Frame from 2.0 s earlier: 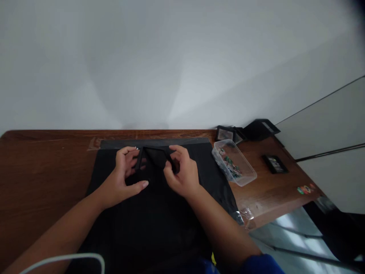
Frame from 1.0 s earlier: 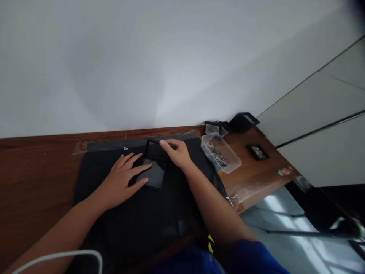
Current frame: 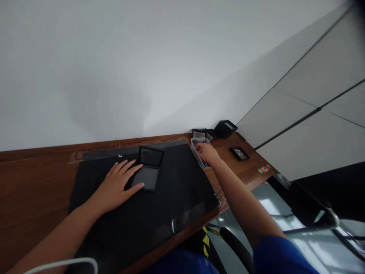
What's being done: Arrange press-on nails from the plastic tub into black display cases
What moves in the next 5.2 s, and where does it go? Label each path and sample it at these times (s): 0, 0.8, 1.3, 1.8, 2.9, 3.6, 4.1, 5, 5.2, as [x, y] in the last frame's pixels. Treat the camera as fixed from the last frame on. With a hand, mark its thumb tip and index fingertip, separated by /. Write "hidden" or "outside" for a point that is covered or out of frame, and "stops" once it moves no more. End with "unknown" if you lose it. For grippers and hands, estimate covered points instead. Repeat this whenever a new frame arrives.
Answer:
silvery press-on nail: hidden hidden hidden [204, 144] [137, 170] [135, 170] [136, 168] [133, 167] [133, 167]
left hand: [141, 183]/[141, 166] [141, 182]/[141, 165] [140, 181]/[141, 164] [141, 182]/[142, 165] [139, 172]/[141, 166] [138, 172]/[137, 167] [139, 171]/[138, 165] [133, 166]/[138, 164] [133, 167]/[138, 166]

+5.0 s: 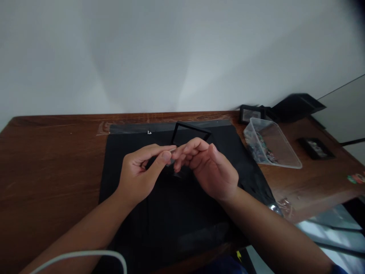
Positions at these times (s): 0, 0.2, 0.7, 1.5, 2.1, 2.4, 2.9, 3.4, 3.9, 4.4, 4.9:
silvery press-on nail: [172, 155] [173, 155] [181, 163] [177, 165] [179, 165] [177, 165] [176, 162] [176, 163] [175, 164] [176, 161] [176, 165]
left hand: [171, 151]/[177, 149] [169, 153]/[177, 152] [176, 163]/[183, 164] [172, 162]/[175, 162] [174, 163]/[176, 163] [173, 162]/[176, 162] [174, 162]/[175, 157] [180, 167]/[181, 172] [179, 168]/[181, 170] [177, 169]/[181, 166] [173, 166]/[178, 167]
right hand: [210, 140]/[186, 154] [210, 144]/[186, 156] [191, 157]/[186, 156] [176, 175]/[183, 163] [179, 172]/[183, 161] [179, 171]/[174, 163] [175, 169]/[175, 166] [175, 165]/[175, 164] [174, 171]/[175, 165] [174, 171]/[179, 160] [176, 170]/[174, 166]

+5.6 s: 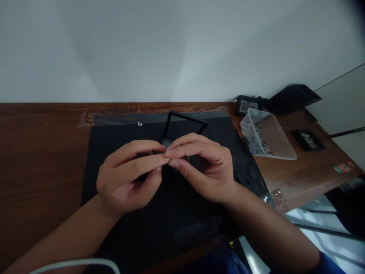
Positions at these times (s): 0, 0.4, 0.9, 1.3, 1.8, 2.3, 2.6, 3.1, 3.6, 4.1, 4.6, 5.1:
silvery press-on nail: [167, 160] [166, 167] [164, 176] [163, 185] [166, 173] [169, 163] [170, 158] [166, 149] stops
left hand: [157, 157]/[169, 162] [156, 156]/[172, 161] [156, 155]/[171, 155] [156, 156]/[163, 163] [163, 184]/[156, 185] [160, 185]/[169, 189] [166, 158]/[171, 155] [166, 145]/[170, 144] [171, 149]/[167, 149] [170, 149]/[166, 151] [170, 148]/[167, 153] [165, 142]/[163, 152]
right hand: [168, 163]/[164, 161] [164, 168]/[161, 158] [168, 158]/[166, 149] [166, 157]/[165, 149] [176, 146]/[175, 141] [173, 148]/[171, 144] [176, 150]/[168, 141] [177, 154]/[165, 152] [174, 151]/[166, 153] [169, 155]/[158, 149] [168, 156]/[157, 152] [168, 154]/[161, 142]

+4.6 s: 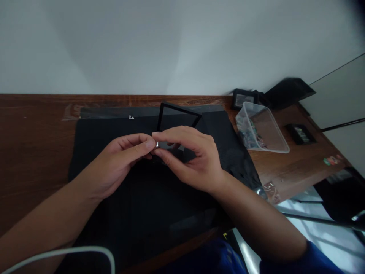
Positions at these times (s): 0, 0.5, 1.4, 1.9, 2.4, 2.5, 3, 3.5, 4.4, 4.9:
silvery press-on nail: [157, 145] [157, 142] [163, 142] [164, 137] [162, 139] [162, 139] [158, 140] [159, 141] [161, 141] [163, 143]
left hand: [159, 141]/[159, 147] [155, 135]/[155, 146] [157, 139]/[152, 138] [165, 153]/[158, 145] [162, 151]/[158, 138] [162, 150]/[158, 139] [157, 150]/[154, 141] [157, 150]/[156, 140] [156, 151]/[156, 149] [157, 150]/[159, 147]
right hand: [159, 149]/[145, 145] [159, 147]/[151, 135] [165, 146]/[161, 142] [168, 140]/[165, 136] [166, 140]/[161, 135] [165, 141]/[160, 135] [164, 143]/[156, 133] [165, 142]/[155, 134] [163, 146]/[156, 133] [166, 146]/[158, 132]

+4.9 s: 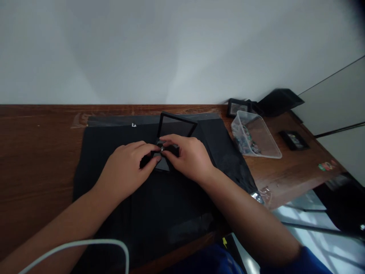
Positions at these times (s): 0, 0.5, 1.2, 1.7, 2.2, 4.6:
left hand: [157, 155]/[158, 152] [157, 155]/[159, 152] [157, 156]/[159, 154] [157, 155]/[158, 146] [157, 155]/[161, 145] [159, 159]/[159, 147]
right hand: [165, 151]/[157, 139] [165, 149]/[158, 135] [161, 151]/[157, 138] [162, 150]/[157, 134] [166, 151]/[158, 137] [228, 137]/[228, 133]

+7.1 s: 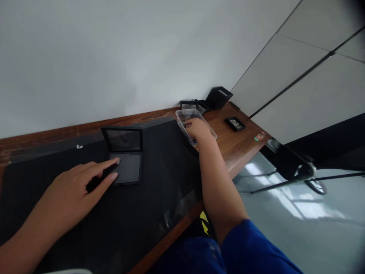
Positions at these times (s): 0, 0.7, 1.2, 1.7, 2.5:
small glossy press-on nail: hidden [185, 123] [164, 115] [122, 161] [117, 163]
left hand: [115, 175]/[117, 160] [116, 174]/[116, 160] [116, 172]/[118, 160] [116, 173]/[119, 161] [111, 169]/[111, 153]
right hand: [184, 131]/[182, 127] [186, 124]/[185, 125] [160, 113]/[166, 114] [127, 163]/[119, 163] [114, 178]/[116, 153]

